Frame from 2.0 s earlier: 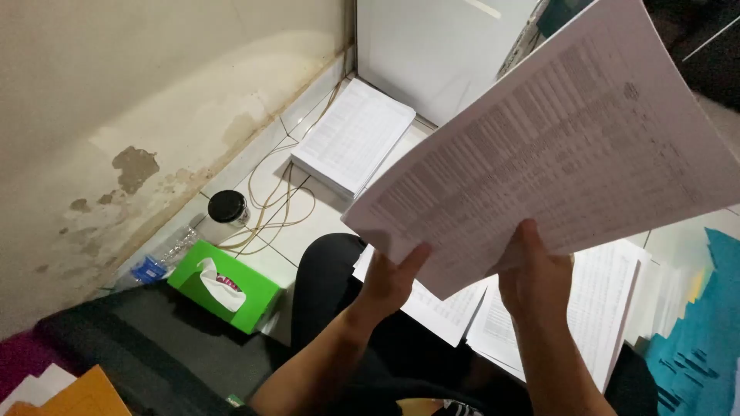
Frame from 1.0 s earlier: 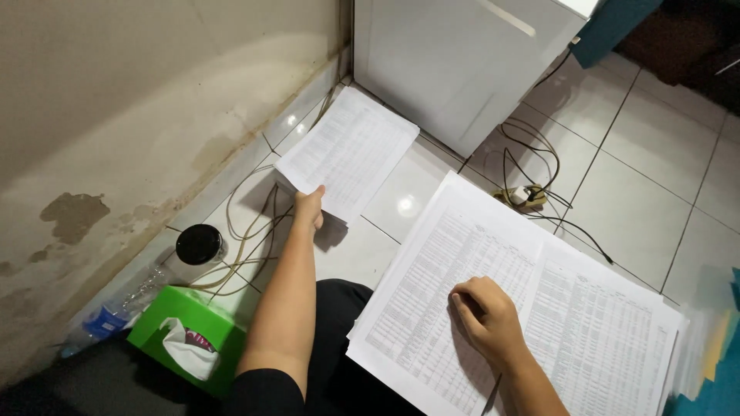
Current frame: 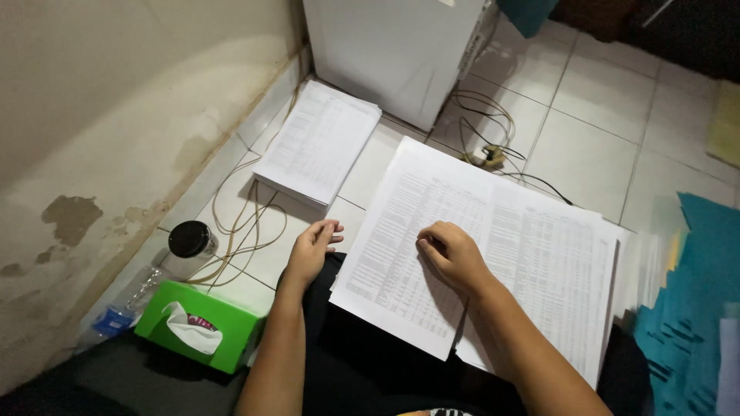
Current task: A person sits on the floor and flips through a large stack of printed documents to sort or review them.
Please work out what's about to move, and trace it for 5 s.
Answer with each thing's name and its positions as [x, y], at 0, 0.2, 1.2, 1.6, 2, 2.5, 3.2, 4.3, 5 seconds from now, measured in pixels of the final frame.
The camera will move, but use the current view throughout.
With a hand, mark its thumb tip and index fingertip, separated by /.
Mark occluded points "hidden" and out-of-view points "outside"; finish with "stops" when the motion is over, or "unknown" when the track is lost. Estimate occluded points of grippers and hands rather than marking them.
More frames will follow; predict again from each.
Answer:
bunch of collated printed sheets: [543, 283] [543, 283] [532, 289] [532, 285] [528, 283] [543, 285] [432, 249] [539, 286] [541, 299]
left hand: [330, 224]/[337, 222] [354, 259]/[343, 240] [509, 376]/[503, 331] [508, 375]/[517, 341] [493, 367]/[503, 359] [381, 310]/[392, 286] [376, 309]/[378, 307] [473, 368]/[469, 370] [387, 308]/[391, 288]
right hand: [420, 241]/[417, 238] [504, 285]/[501, 270] [590, 401]/[594, 382] [579, 395]/[594, 386] [547, 397]/[564, 372] [559, 384]/[529, 341] [398, 337]/[405, 295] [539, 377]/[518, 348] [575, 351]/[554, 339]

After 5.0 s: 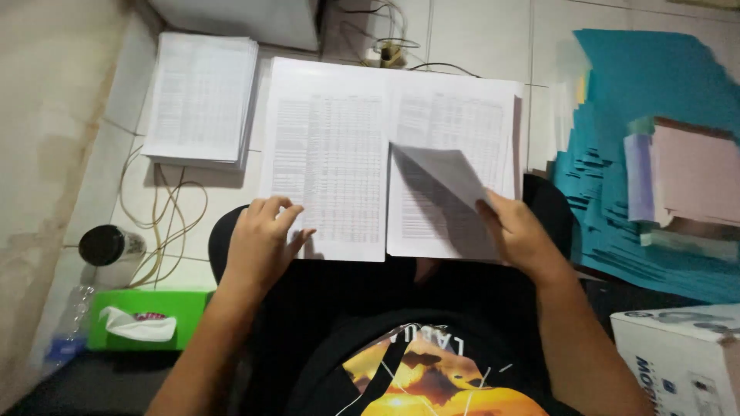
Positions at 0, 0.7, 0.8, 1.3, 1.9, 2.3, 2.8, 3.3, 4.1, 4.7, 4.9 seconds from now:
bunch of collated printed sheets: [451, 171] [318, 157] [319, 162] [319, 150] [460, 130] [455, 162] [438, 137] [331, 155] [318, 164] [329, 161] [327, 162]
left hand: [305, 231]/[300, 210] [283, 252]/[266, 242] [280, 246]/[266, 243] [272, 207]/[277, 207] [422, 261]/[414, 243] [406, 248]/[404, 253] [310, 237]/[305, 218] [294, 255]/[281, 252] [299, 268]/[291, 246] [299, 258]/[278, 249] [291, 254]/[272, 250]
right hand: [475, 203]/[461, 200] [320, 233]/[307, 216] [321, 234]/[308, 218] [335, 226]/[311, 207] [489, 211]/[476, 182] [470, 242]/[443, 214] [473, 190]/[466, 194] [333, 231]/[325, 216] [331, 238]/[320, 222] stops

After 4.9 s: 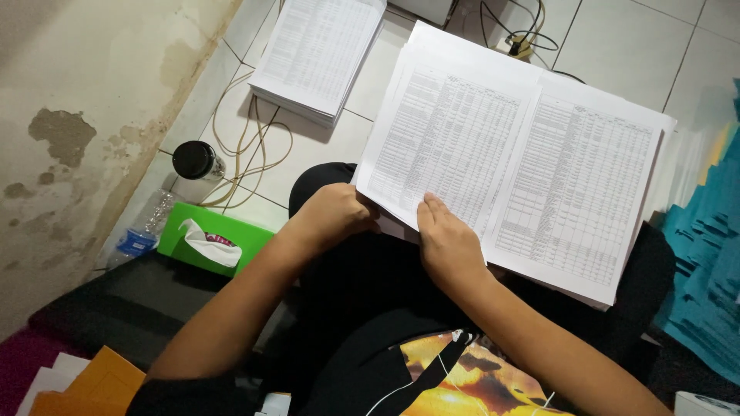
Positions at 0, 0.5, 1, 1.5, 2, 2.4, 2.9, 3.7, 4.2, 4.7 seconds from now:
bunch of collated printed sheets: [449, 148] [446, 142] [443, 149] [686, 135] [582, 189] [539, 124] [447, 148] [659, 167] [593, 179] [469, 125]
left hand: [381, 228]/[365, 219] [366, 226]/[371, 229] [377, 218]/[366, 221] [519, 256]/[509, 238] [519, 253]/[515, 256] [390, 232]/[393, 210] [383, 220]/[382, 221] [510, 278]/[512, 247] [530, 247]/[536, 244] [382, 223]/[377, 215]
right hand: [427, 225]/[423, 206] [431, 221]/[425, 199] [390, 240]/[411, 207] outside [540, 274]/[542, 234] [542, 211]/[522, 180] [393, 237]/[414, 198] [613, 243]/[598, 208] [578, 270]/[552, 231] [445, 190]/[438, 167]

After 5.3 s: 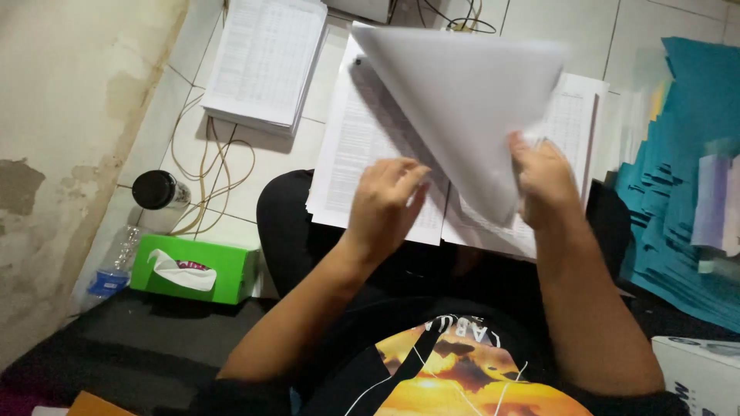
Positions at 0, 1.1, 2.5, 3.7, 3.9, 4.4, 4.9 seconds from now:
bunch of collated printed sheets: [468, 104] [472, 90] [511, 92] [491, 90] [424, 97] [404, 134] [667, 103]
left hand: [427, 183]/[427, 173] [363, 239]/[364, 207] [472, 212]/[477, 202] [345, 226]/[348, 202] [347, 219]/[343, 211] [350, 194]/[343, 185] [406, 196]/[396, 167]
right hand: [524, 136]/[522, 154] [488, 177]/[470, 146] [563, 134]/[554, 145] [510, 179]/[496, 148] [412, 178]/[405, 149] [377, 210]/[375, 189] [706, 208]/[718, 226]

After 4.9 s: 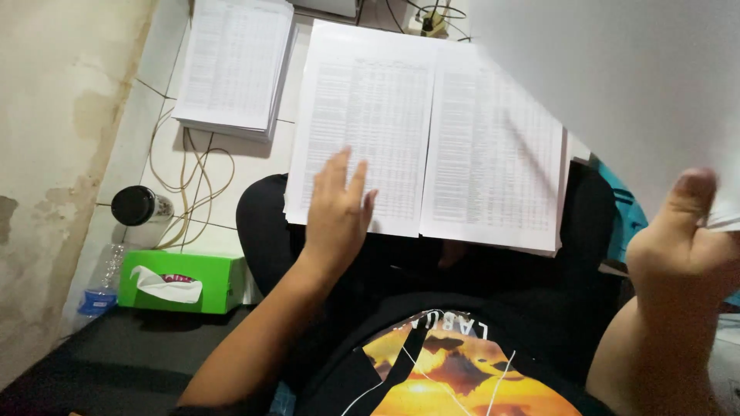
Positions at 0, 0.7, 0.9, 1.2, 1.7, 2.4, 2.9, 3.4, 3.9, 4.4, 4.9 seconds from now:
bunch of collated printed sheets: [624, 81] [511, 146] [513, 145] [501, 95] [378, 129] [643, 107] [519, 147] [429, 78] [373, 128] [630, 65] [498, 141]
left hand: [377, 195]/[364, 167] [453, 233]/[451, 235] [473, 218]/[475, 217] [358, 230]/[350, 198] [332, 216]/[322, 220] [461, 245]/[452, 213] [453, 220]/[456, 223] [338, 233]/[340, 206] [328, 210]/[330, 211] [466, 223]/[459, 221] [460, 229]/[457, 231]
right hand: [670, 187]/[683, 206] [518, 226]/[491, 203] [498, 234]/[492, 204] [518, 181]/[515, 164] [367, 219]/[359, 188] [665, 171]/[659, 146] [511, 239]/[492, 200] [452, 159]/[445, 129] [357, 215]/[360, 189] [654, 145]/[700, 115] [475, 238]/[477, 200]

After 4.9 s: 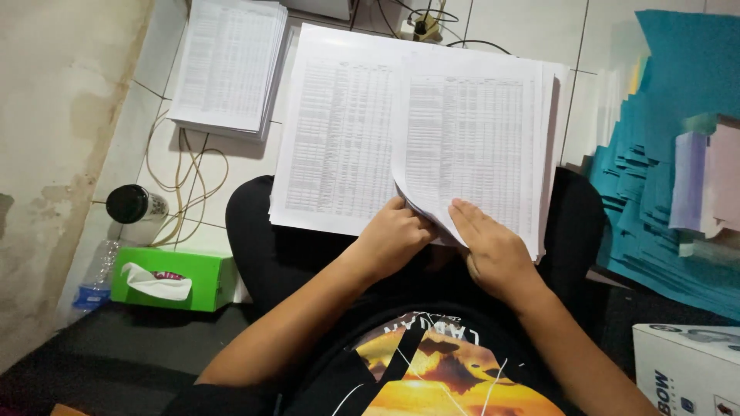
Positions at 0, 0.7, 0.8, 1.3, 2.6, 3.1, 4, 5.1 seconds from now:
bunch of collated printed sheets: [472, 148] [351, 114] [346, 126] [372, 113] [365, 79] [345, 127] [475, 154] [350, 134]
left hand: [434, 234]/[430, 237] [324, 232]/[312, 208] [320, 230]/[309, 212] [327, 171]/[318, 142] [310, 229]/[306, 209] [293, 206]/[293, 207] [432, 240]/[427, 242] [306, 222]/[300, 225]
right hand: [448, 244]/[452, 206] [345, 191]/[336, 176] [338, 204]/[332, 189] [417, 174]/[408, 169] [383, 162]/[369, 149] [330, 214]/[329, 186] [484, 240]/[458, 206] [341, 219]/[332, 193]

